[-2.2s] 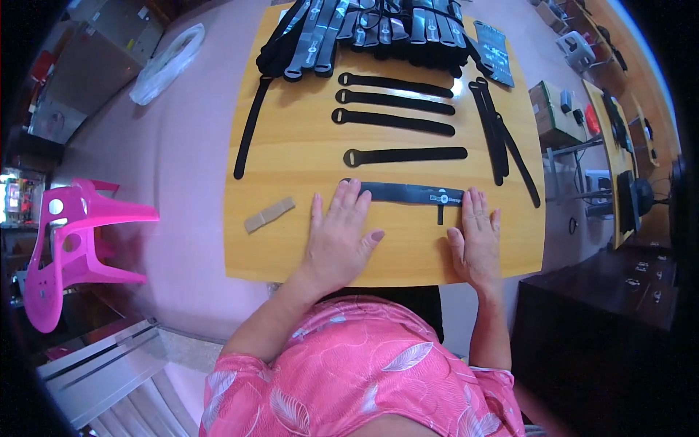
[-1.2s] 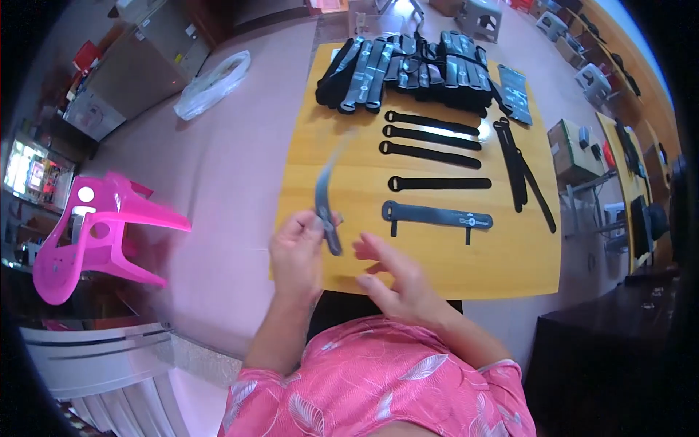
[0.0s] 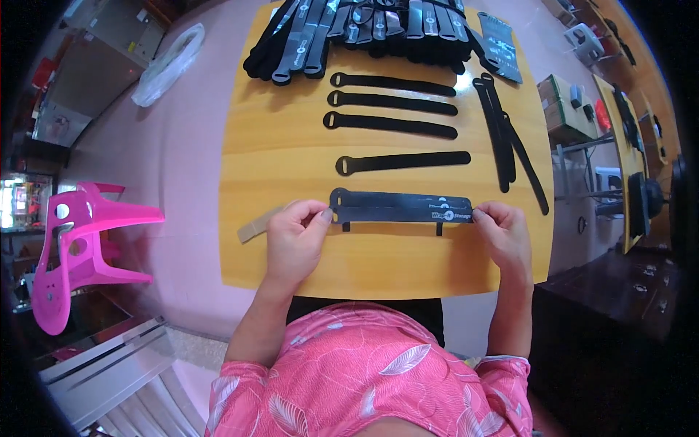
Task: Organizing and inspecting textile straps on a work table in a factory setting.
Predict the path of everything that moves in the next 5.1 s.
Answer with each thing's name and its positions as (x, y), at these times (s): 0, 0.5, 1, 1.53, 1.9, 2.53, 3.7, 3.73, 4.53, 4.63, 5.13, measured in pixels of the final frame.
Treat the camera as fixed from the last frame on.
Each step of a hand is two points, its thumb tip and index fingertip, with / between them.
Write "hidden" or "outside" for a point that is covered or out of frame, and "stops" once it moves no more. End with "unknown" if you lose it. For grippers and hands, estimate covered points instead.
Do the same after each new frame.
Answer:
black hook-and-loop strap: (404, 161) (404, 161) (404, 161) (404, 161) (404, 161) (404, 161) (404, 161) (404, 161) (410, 162) (400, 208) (399, 255)
left hand: (329, 214)/(330, 214) (332, 209)/(332, 210) (333, 208)/(333, 210) (325, 209)/(325, 211) (331, 207)/(330, 208) (327, 208)/(326, 208) (381, 248)/(367, 199) (378, 249)/(364, 199) (357, 176)/(356, 173) (366, 205)/(368, 207) (336, 265)/(335, 250)
right hand: (476, 215)/(472, 220) (473, 211)/(471, 216) (475, 212)/(472, 216) (468, 215)/(467, 217) (472, 214)/(471, 216) (469, 214)/(469, 217) (405, 246)/(424, 208) (418, 244)/(440, 207) (438, 240)/(454, 204) (439, 229)/(449, 195) (454, 281)/(449, 266)

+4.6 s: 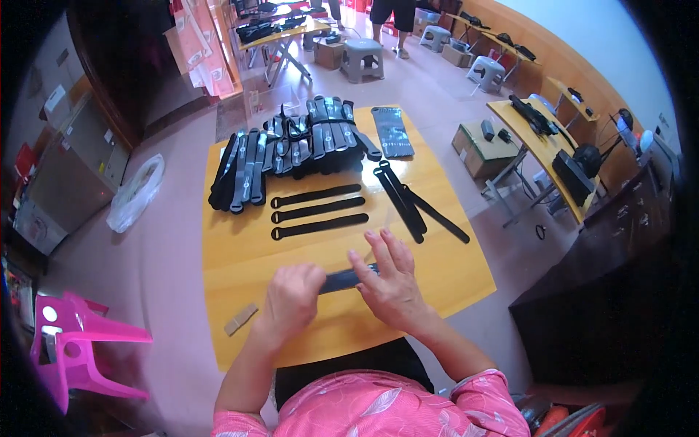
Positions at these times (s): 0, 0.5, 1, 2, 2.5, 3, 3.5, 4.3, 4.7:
black hook-and-loop strap: (339, 280) (349, 314) (346, 303) (348, 291) (346, 290) stops
left hand: (312, 282)/(313, 282) (304, 330)/(299, 317) (296, 316)/(294, 312) (297, 301)/(294, 301) (293, 300)/(292, 301) (294, 300)/(292, 303) (293, 299)/(290, 302) (295, 300)/(288, 301) (290, 304)/(281, 297)
right hand: (370, 284)/(363, 256) (396, 316)/(387, 306) (402, 291)/(402, 287) (402, 270)/(403, 273) (400, 271)/(400, 274) (399, 271)/(401, 274) (397, 272)/(399, 274) (397, 271)/(399, 274) (400, 274)/(405, 266)

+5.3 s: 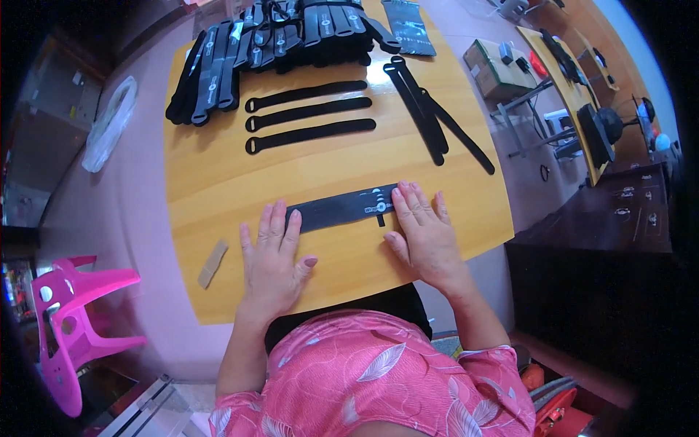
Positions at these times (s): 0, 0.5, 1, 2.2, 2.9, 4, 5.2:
black hook-and-loop strap: (461, 132) (448, 124) (444, 126) (550, 206) (345, 294) (343, 244) (344, 229)
left hand: (319, 259)/(293, 216) (299, 256)/(264, 219) (422, 126)/(418, 94) (426, 123)/(414, 84) (338, 306)/(337, 294) (278, 261)/(279, 256) (274, 242)/(274, 244)
right hand: (391, 236)/(402, 195) (458, 128)/(460, 119) (448, 132)/(451, 127) (578, 205)/(579, 211) (358, 304)/(352, 289) (411, 229)/(408, 224) (409, 207)/(409, 210)

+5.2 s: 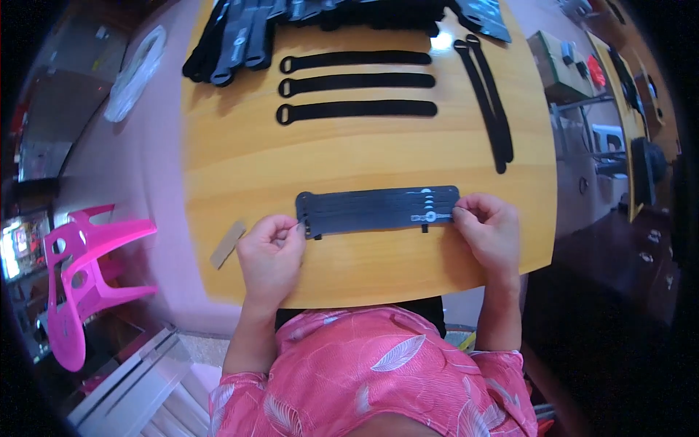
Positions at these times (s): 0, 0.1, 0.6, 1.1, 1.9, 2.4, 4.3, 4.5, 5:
black hook-and-loop strap: (497, 96) (497, 96) (497, 96) (497, 96) (497, 96) (497, 96) (544, 130) (592, 157) (381, 284)
left hand: (297, 227)/(296, 228) (294, 226)/(294, 229) (294, 225)/(294, 227) (299, 226)/(298, 225) (296, 224)/(294, 226) (354, 260)/(332, 212) (497, 155)/(492, 118) (506, 151)/(499, 115) (339, 276)/(344, 267)
right hand: (457, 211)/(455, 213) (454, 211)/(452, 211) (452, 211)/(452, 211) (456, 210)/(456, 210) (451, 209)/(455, 206) (370, 258)/(387, 208) (542, 118)/(545, 116) (595, 145)/(596, 135) (426, 296)/(428, 276)

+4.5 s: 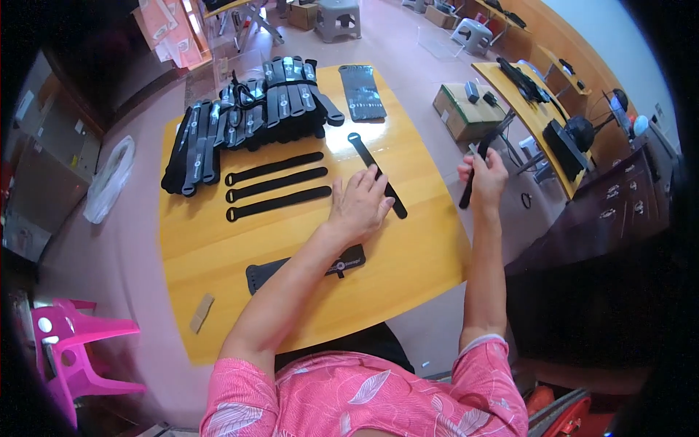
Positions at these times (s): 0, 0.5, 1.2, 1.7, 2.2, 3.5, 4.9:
black hook-and-loop strap: (475, 169) (315, 313) (306, 289) (310, 282) stops
left hand: (392, 200)/(381, 177) (285, 315)/(288, 310) (259, 311)/(259, 304) (260, 298)/(259, 297) (259, 297)/(257, 297) (256, 294)/(254, 295) (297, 317)/(269, 281)
right hand: (476, 159)/(475, 150) (354, 318)/(350, 302) (371, 266)/(372, 267) (371, 258)/(373, 262) (369, 260)/(372, 260) (366, 261)/(370, 261) (374, 220)/(380, 210)

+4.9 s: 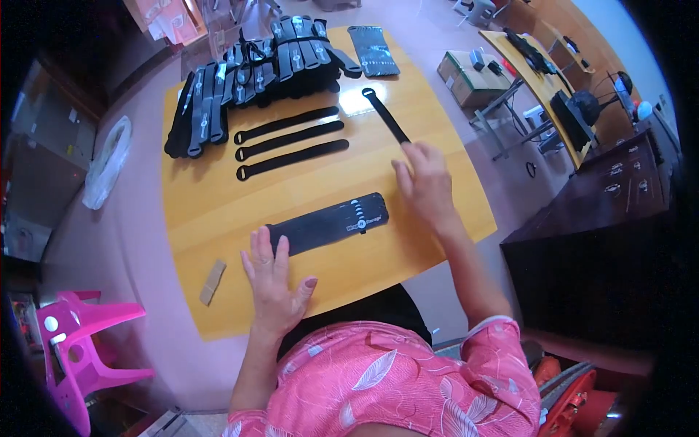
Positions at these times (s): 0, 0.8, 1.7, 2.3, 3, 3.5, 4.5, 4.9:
black hook-and-loop strap: (398, 132) (329, 289) (331, 243) stops
left hand: (318, 279)/(287, 240) (290, 297)/(288, 280) (271, 270)/(269, 267) (273, 264)/(271, 262) stops
right hand: (397, 174)/(404, 164) (386, 297)/(381, 292) (393, 222)/(391, 219) stops

